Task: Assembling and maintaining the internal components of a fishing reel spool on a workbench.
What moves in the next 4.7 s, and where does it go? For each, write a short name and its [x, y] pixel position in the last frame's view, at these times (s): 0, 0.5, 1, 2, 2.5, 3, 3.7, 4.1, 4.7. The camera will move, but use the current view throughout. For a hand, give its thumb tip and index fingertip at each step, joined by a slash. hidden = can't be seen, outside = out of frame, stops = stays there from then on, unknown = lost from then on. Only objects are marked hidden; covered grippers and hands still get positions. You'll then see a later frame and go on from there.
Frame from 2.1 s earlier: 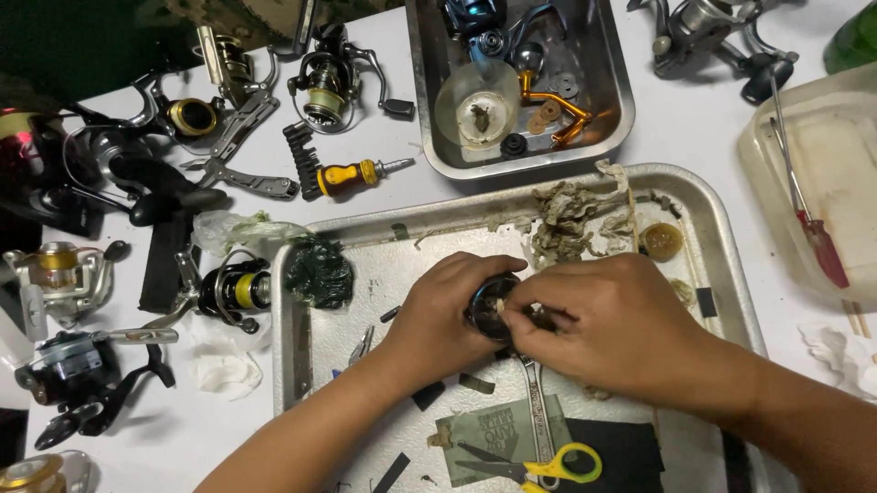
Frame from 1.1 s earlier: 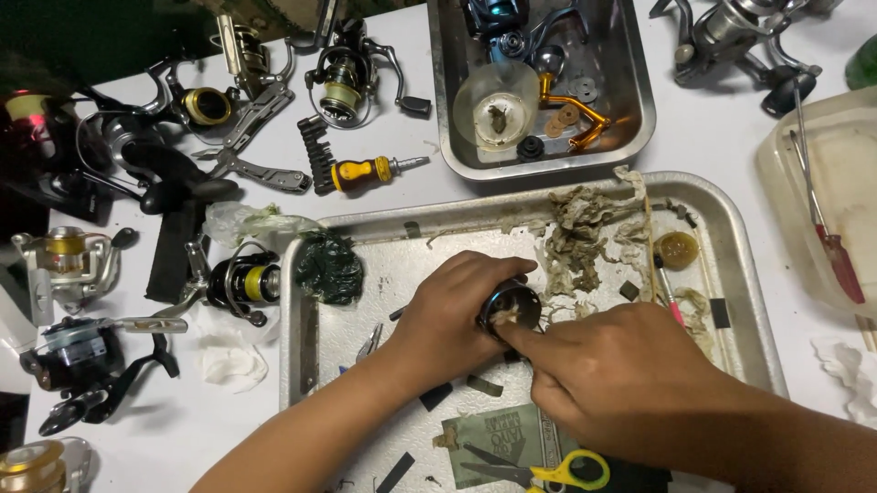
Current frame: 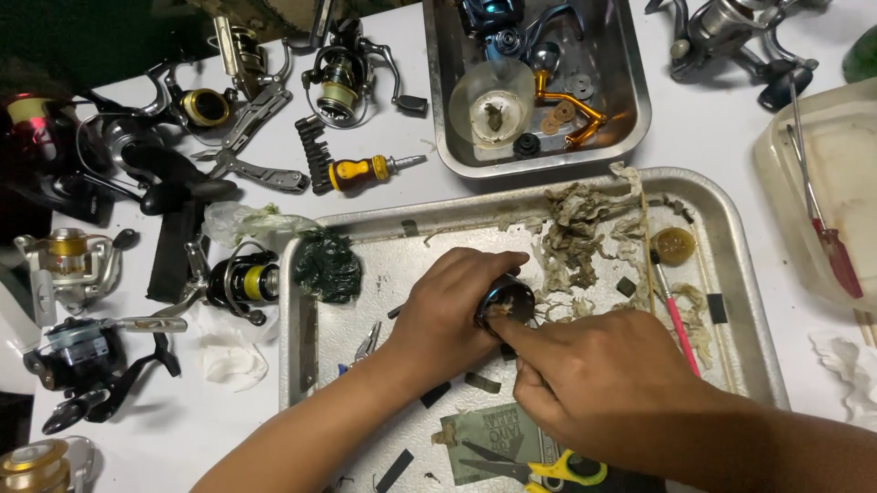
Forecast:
left hand: [499, 306]/[519, 262] [521, 311]/[522, 264] [515, 303]/[517, 259] [523, 326]/[526, 278] [516, 319]/[517, 272] [518, 318]/[513, 268] [507, 313]/[509, 261] [516, 338]/[518, 279] [519, 334]/[524, 284]
right hand: [537, 365]/[499, 324] [537, 345]/[527, 318] [527, 341]/[506, 300] [528, 327]/[533, 326] [526, 329]/[517, 311] [528, 321]/[528, 298] [529, 324]/[502, 301] [519, 336]/[504, 320] [522, 336]/[506, 326]

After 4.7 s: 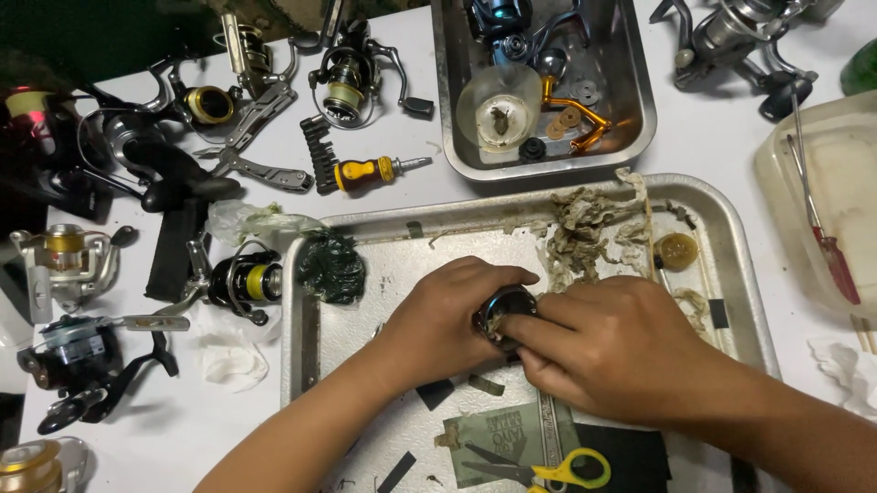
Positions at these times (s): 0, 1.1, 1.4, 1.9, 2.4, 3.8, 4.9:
metal reel spool: [504, 316] [499, 308] [501, 306] [495, 297] [492, 305] [494, 357] [490, 294]
small soiled tissue wad: [496, 326] [496, 316] [498, 315] [501, 315] [503, 314] hidden [535, 315]
left hand: [523, 335]/[529, 285] [511, 315]/[515, 273] [505, 302]/[514, 267] [507, 308]/[511, 263] [507, 349]/[524, 299] [500, 410]/[490, 371] [518, 315]/[505, 257]
right hand: [527, 337]/[512, 327] [511, 352]/[510, 316] [510, 358]/[508, 316] [517, 325]/[516, 298] [541, 313]/[526, 316] [528, 354]/[527, 351] [544, 306]/[528, 307]

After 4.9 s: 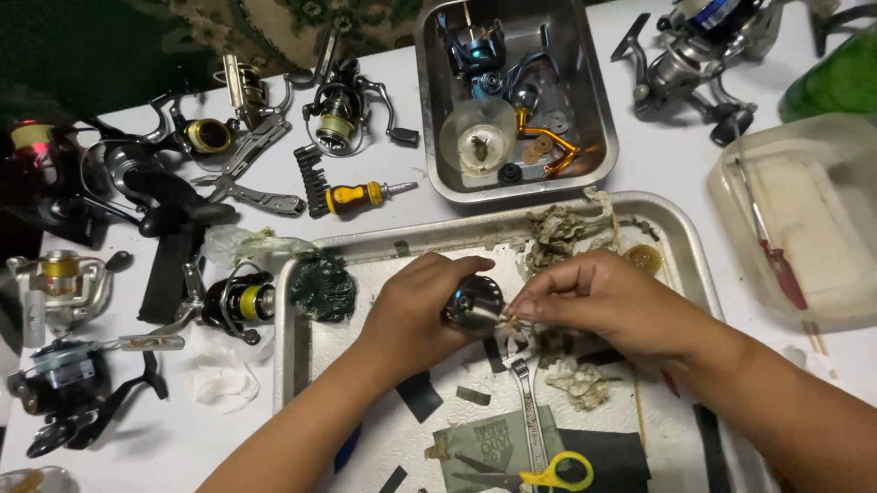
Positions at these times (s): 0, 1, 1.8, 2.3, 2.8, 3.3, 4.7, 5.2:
metal reel spool: [474, 305] [468, 319] [486, 291] [585, 171] [706, 206] [744, 147] [539, 9] [526, 37]
blue reel body with gold bail: [482, 59] [482, 59] [482, 59] [482, 59] [480, 52] [484, 41] [386, 283] [390, 276]
left hand: [501, 324]/[487, 270] [492, 355]/[490, 282] [485, 328]/[468, 228] [449, 286]/[439, 208] [481, 21]/[465, 64] [468, 19]/[452, 41] [341, 292]/[368, 230] [421, 318]/[390, 225]
right hand: [525, 314]/[510, 316] [501, 363]/[475, 293] [511, 336]/[485, 260] [569, 228]/[577, 180] [710, 248]/[696, 172] [808, 133]/[726, 115] [510, 42]/outside [499, 66]/[525, 14]

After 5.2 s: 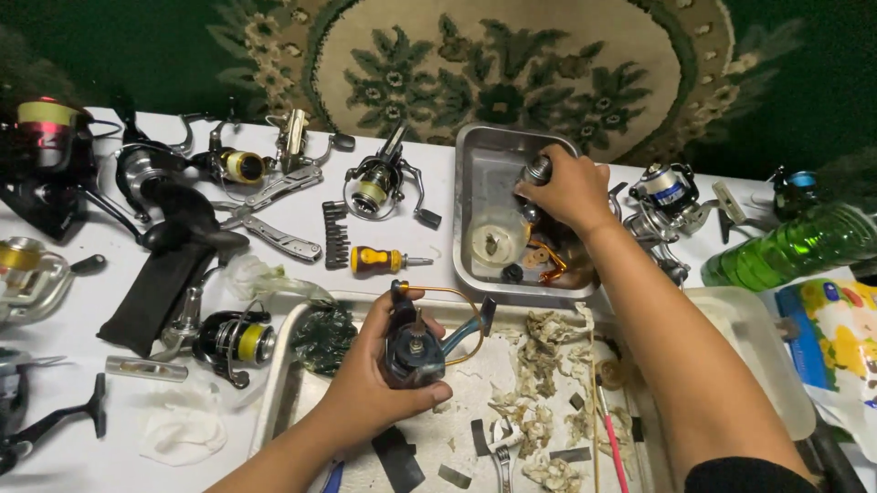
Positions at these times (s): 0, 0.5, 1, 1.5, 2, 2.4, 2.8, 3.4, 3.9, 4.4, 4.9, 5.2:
metal reel spool: [537, 171] [537, 179] [537, 179] [539, 174] [627, 197] [618, 205] [572, 224] [575, 236] [595, 239] [490, 268] [471, 276] [472, 278]
blue reel body with gold bail: [417, 345] [428, 356] [432, 362] [428, 251] [508, 117] [509, 143] [503, 158] [491, 173] [483, 174] stops
left hand: [450, 391]/[425, 299] [459, 408]/[434, 320] [455, 416]/[432, 308] [462, 319]/[424, 205] [545, 141]/[504, 107] [525, 173]/[513, 140] [532, 192]/[498, 139] [515, 202]/[476, 141] [487, 209]/[441, 148] [513, 301]/[502, 247] [495, 305]/[489, 256] [496, 307]/[492, 258]
right hand: [515, 187]/[541, 155] [574, 237]/[562, 200] [588, 241]/[568, 199] [533, 187]/[536, 137] [624, 204]/[620, 170] [619, 209]/[615, 172] [579, 228]/[576, 191] [584, 234]/[589, 197] [593, 251]/[599, 193] [548, 241]/[551, 203] [548, 275]/[542, 262] [545, 267]/[544, 258]

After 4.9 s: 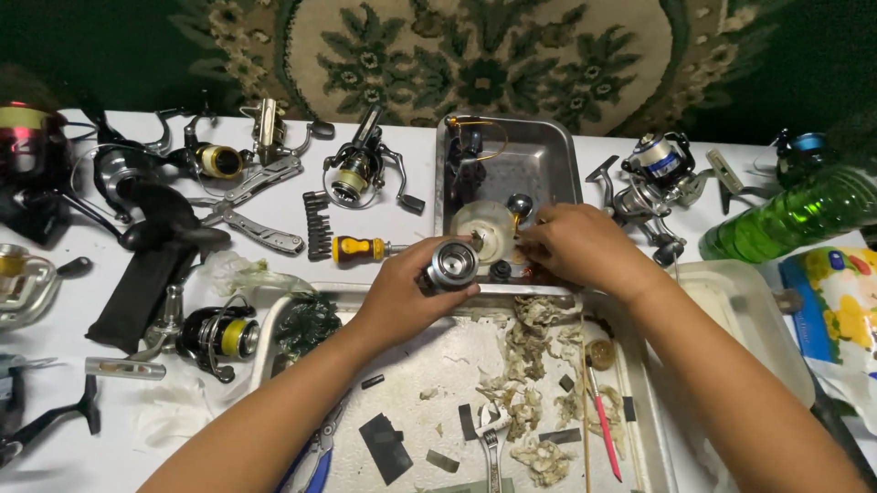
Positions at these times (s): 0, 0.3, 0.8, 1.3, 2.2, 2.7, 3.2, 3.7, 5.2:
brown drag washer: hidden hidden [514, 246] [456, 268] [452, 273] [450, 276] [452, 271] stops
right hand: [535, 261]/[530, 248] [533, 253]/[532, 243] [515, 250]/[505, 231] [466, 265]/[452, 257] [467, 282]/[448, 272] [469, 282]/[476, 285] [556, 233]/[555, 225] [555, 222]/[559, 217] [552, 235]/[556, 233]

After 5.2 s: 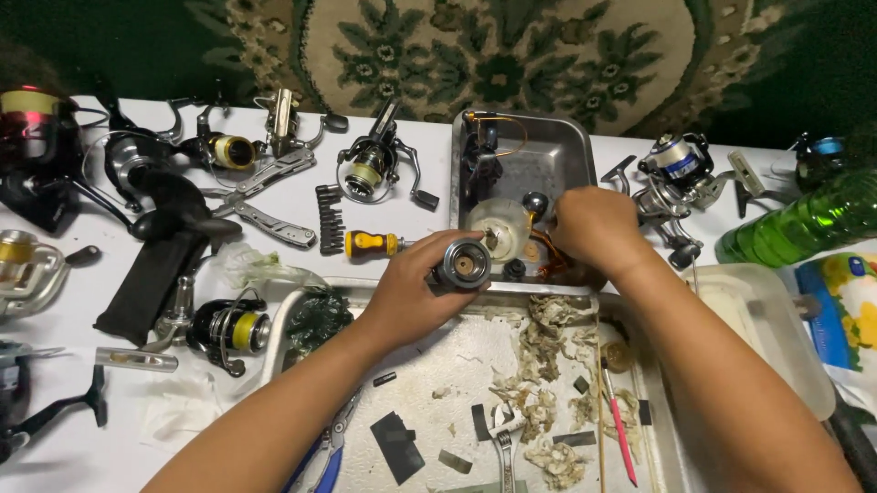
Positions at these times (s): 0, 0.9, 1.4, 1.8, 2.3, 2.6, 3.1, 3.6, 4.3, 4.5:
brown drag washer: hidden hidden hidden hidden hidden [540, 237] [467, 264] stops
right hand: [567, 234]/[571, 233] [486, 263]/[484, 273] [553, 222]/[526, 225] [550, 238]/[540, 238] [536, 258]/[540, 241] [550, 223]/[547, 231] [470, 249]/[465, 261] [484, 272]/[474, 266] [523, 244]/[504, 214] [521, 243]/[507, 223]

